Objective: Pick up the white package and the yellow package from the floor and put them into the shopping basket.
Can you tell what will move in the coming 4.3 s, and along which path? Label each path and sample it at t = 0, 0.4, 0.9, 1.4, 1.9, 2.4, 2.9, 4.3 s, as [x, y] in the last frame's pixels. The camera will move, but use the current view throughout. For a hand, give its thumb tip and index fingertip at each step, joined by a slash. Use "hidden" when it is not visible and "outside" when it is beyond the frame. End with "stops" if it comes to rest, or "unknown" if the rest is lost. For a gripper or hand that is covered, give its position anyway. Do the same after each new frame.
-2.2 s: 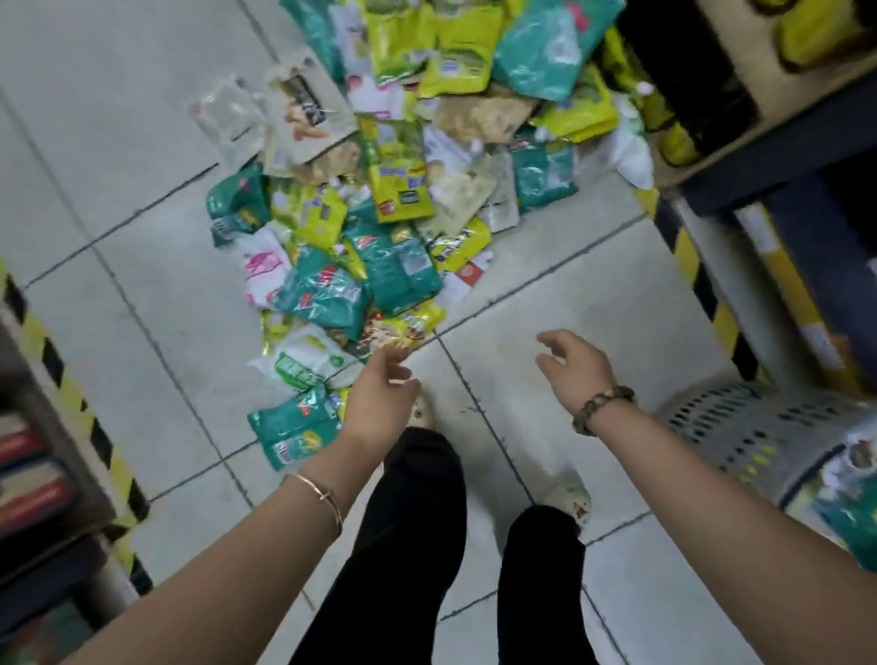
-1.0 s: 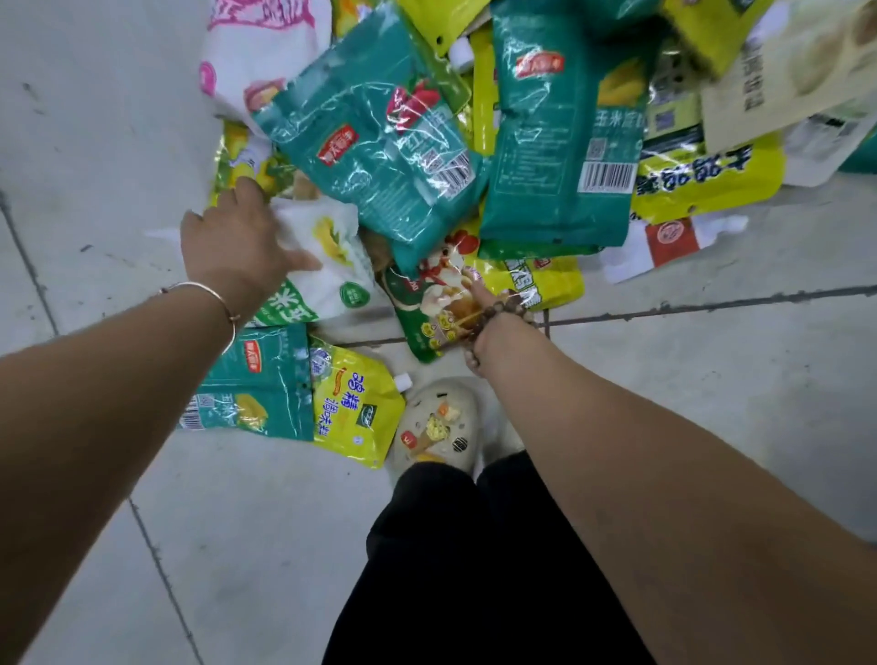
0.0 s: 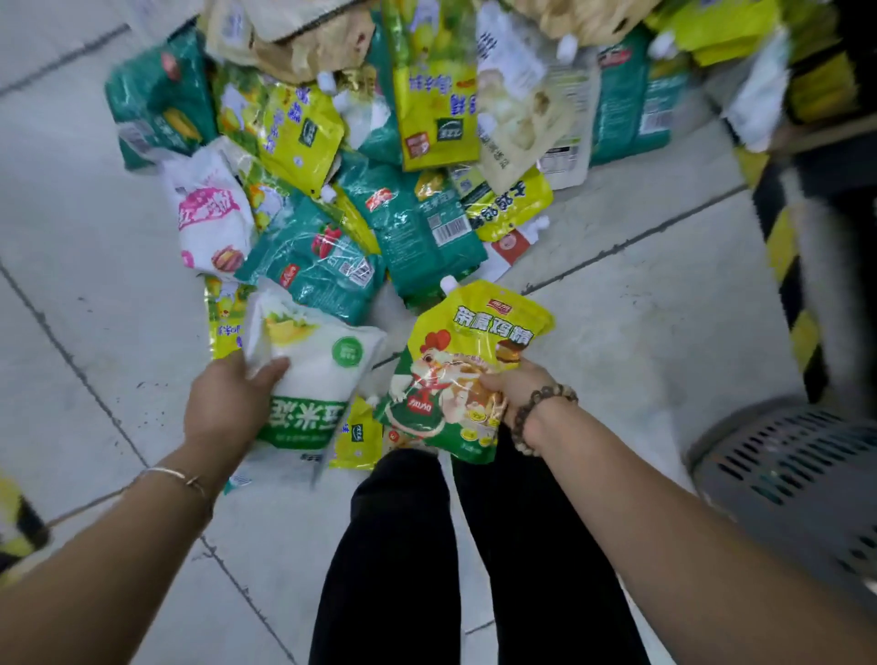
white corn starch bag: [304, 384] [414, 395] outside outside outside outside outside outside
yellow spouted pouch with rooster picture: [463, 370] [612, 448] outside outside outside outside outside outside
left hand: [284, 351]/[264, 371] [394, 340]/[367, 350] [786, 554]/[759, 547] outside outside outside outside outside/[651, 651]
right hand: [477, 387]/[482, 367] [617, 482]/[615, 435] outside outside outside outside outside outside/[865, 644]

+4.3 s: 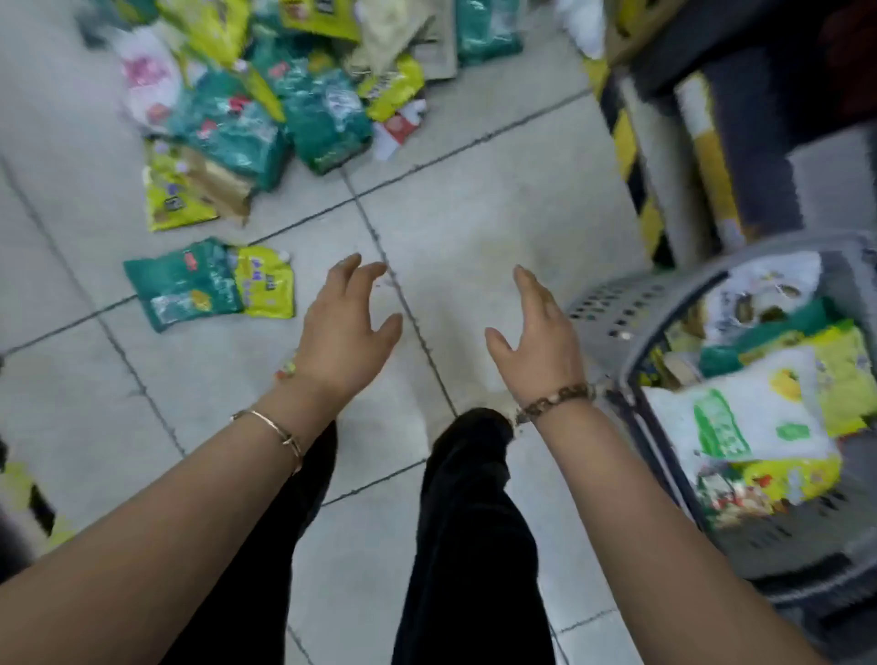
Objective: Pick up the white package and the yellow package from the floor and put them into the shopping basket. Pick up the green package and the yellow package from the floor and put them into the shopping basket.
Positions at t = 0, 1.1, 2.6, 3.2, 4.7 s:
green corn starch bag: [185, 282] [158, 283] [109, 249] [401, 320] [817, 314]
yellow chicken seasoning pouch with blue lettering: [263, 281] [238, 278] [292, 285] [535, 371] [795, 391]
left hand: [397, 314]/[378, 267] [165, 307]/[158, 271] [112, 242]/[121, 250] [382, 307]/[392, 316] [795, 295]/[789, 269]
right hand: [491, 326]/[517, 262] [238, 279]/[239, 246] [289, 276]/[303, 261] [555, 370]/[577, 364] [853, 414]/[870, 427]

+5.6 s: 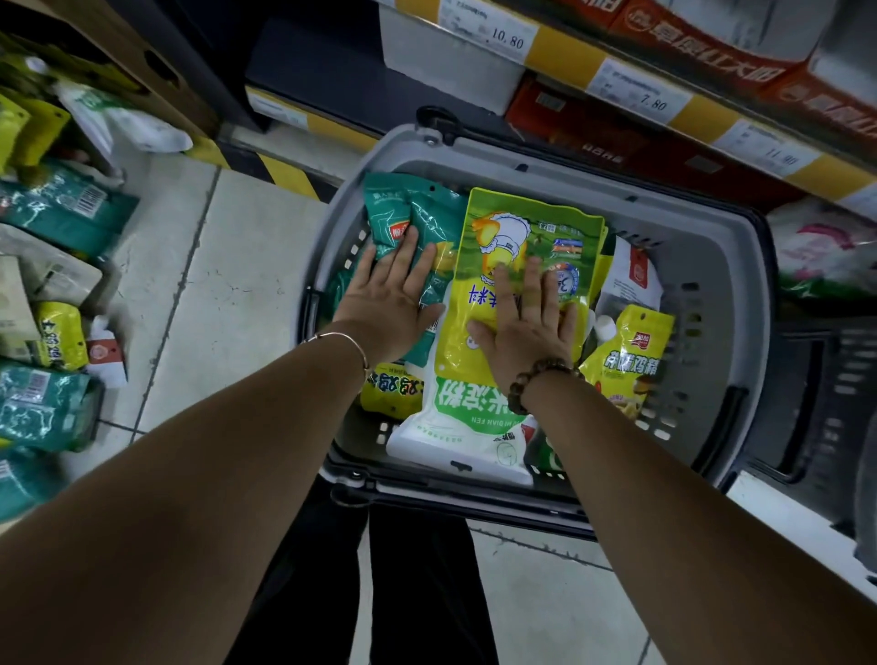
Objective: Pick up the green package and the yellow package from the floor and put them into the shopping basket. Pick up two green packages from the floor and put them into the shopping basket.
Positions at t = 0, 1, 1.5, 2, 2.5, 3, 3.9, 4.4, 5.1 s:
green sweet potato starch bag: [25, 480] [25, 480] [25, 480] [25, 480] [5, 482] [40, 474] outside outside outside
green corn starch bag: [44, 406] [44, 406] [44, 406] [44, 406] [35, 397] [60, 391] outside outside [41, 379]
left hand: [442, 298]/[428, 235] outside outside outside outside [0, 478]/[18, 490] outside outside outside
right hand: [474, 317]/[502, 261] [61, 374]/[67, 311] outside outside outside outside/[33, 364] outside outside [26, 364]/[67, 389]

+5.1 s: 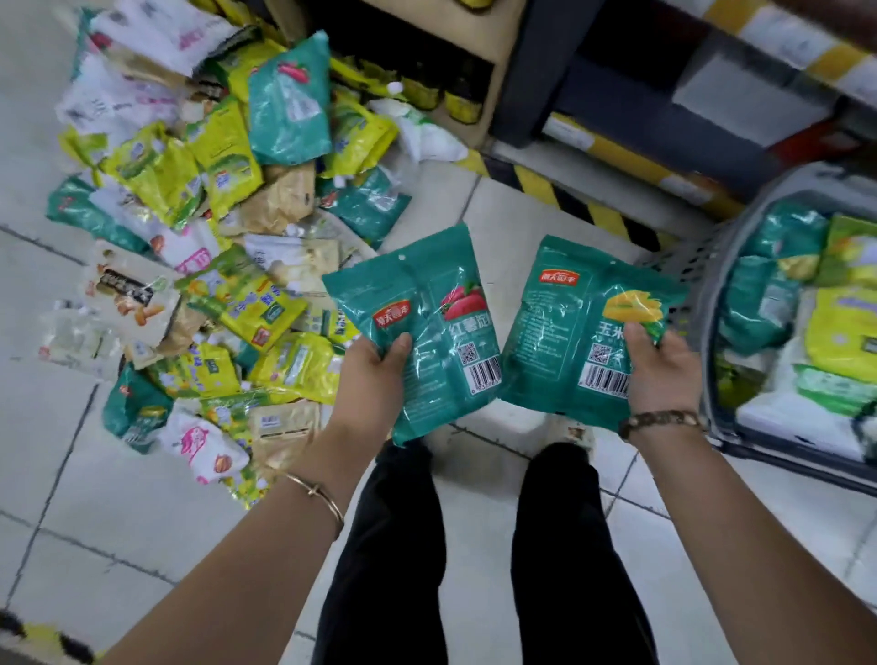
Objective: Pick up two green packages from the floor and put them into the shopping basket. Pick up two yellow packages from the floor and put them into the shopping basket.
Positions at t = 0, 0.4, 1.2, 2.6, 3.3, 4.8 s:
green sweet potato starch bag: [418, 329] [664, 335] outside outside outside outside
green corn starch bag: [589, 335] [846, 377] outside outside stops
yellow chicken seasoning bag with red price mark: [247, 298] [247, 298] [247, 298] [247, 298] [247, 298] [262, 309]
left hand: [415, 335]/[425, 341] [666, 339]/[675, 344] outside/[840, 290] outside [411, 324]/[407, 300] [309, 367]/[313, 387]
right hand: [640, 321]/[635, 342] outside outside outside [508, 283]/[500, 257] [242, 306]/[273, 276]

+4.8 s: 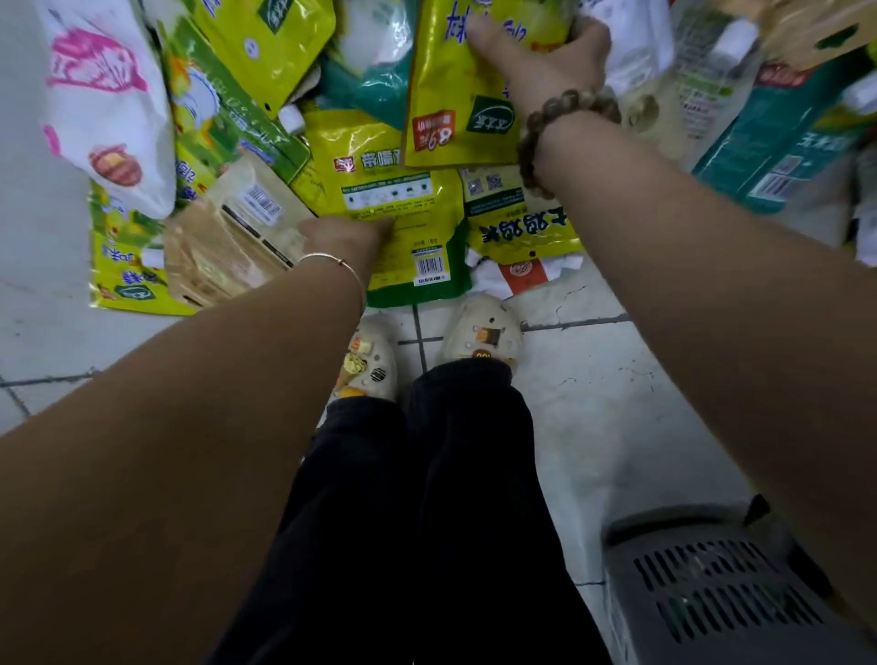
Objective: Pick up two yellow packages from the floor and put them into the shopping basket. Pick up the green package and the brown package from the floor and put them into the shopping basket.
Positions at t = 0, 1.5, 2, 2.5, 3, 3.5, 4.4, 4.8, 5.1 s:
yellow spouted pouch with green base and barcode: [391, 206] outside outside outside outside outside outside outside outside
yellow chicken seasoning bag with red price mark: [486, 69] outside outside outside outside outside outside stops
left hand: [397, 213]/[360, 227] outside outside outside outside outside outside outside [603, 517]/[610, 410]
right hand: [477, 12]/[558, 38] outside outside outside outside outside outside outside outside

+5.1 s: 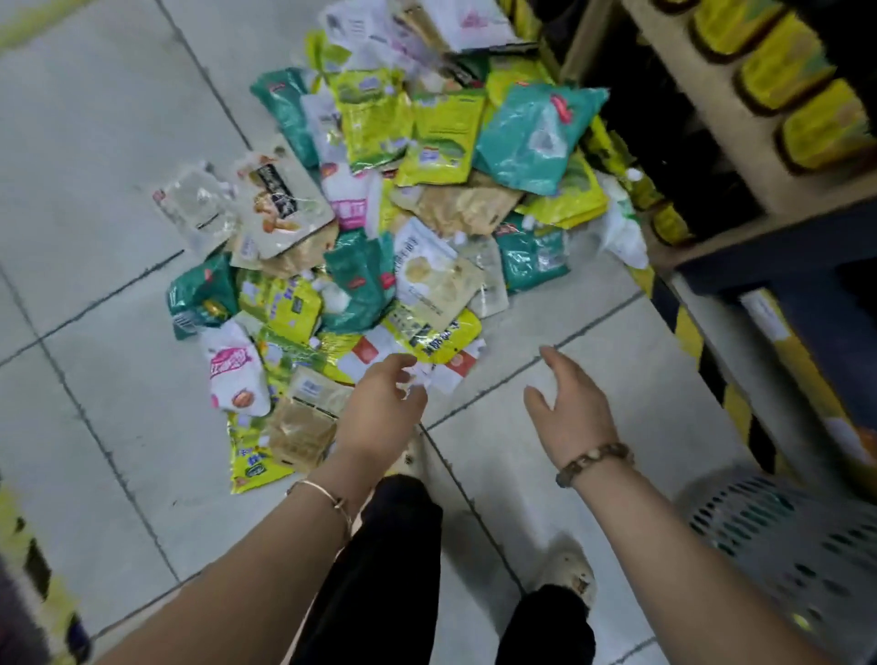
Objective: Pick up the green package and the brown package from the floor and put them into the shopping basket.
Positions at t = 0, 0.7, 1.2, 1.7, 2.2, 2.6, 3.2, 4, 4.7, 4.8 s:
green sweet potato starch bag: [359, 280] [369, 273] [358, 291] [360, 300] [498, 350] [661, 485] outside [849, 644] [868, 647] outside
brown and white mushroom seasoning pouch: [434, 271] [429, 269] [422, 281] [469, 310] [672, 416] outside outside outside outside outside
left hand: [418, 382]/[414, 357] [381, 302]/[343, 289] [361, 291]/[347, 297] [374, 302]/[366, 309] [523, 371]/[519, 369] [736, 551]/[746, 555] outside outside outside outside
right hand: [529, 385]/[541, 344] [430, 293]/[457, 264] [426, 285]/[445, 282] [482, 326]/[491, 319] [674, 446]/[691, 450] outside outside outside outside outside

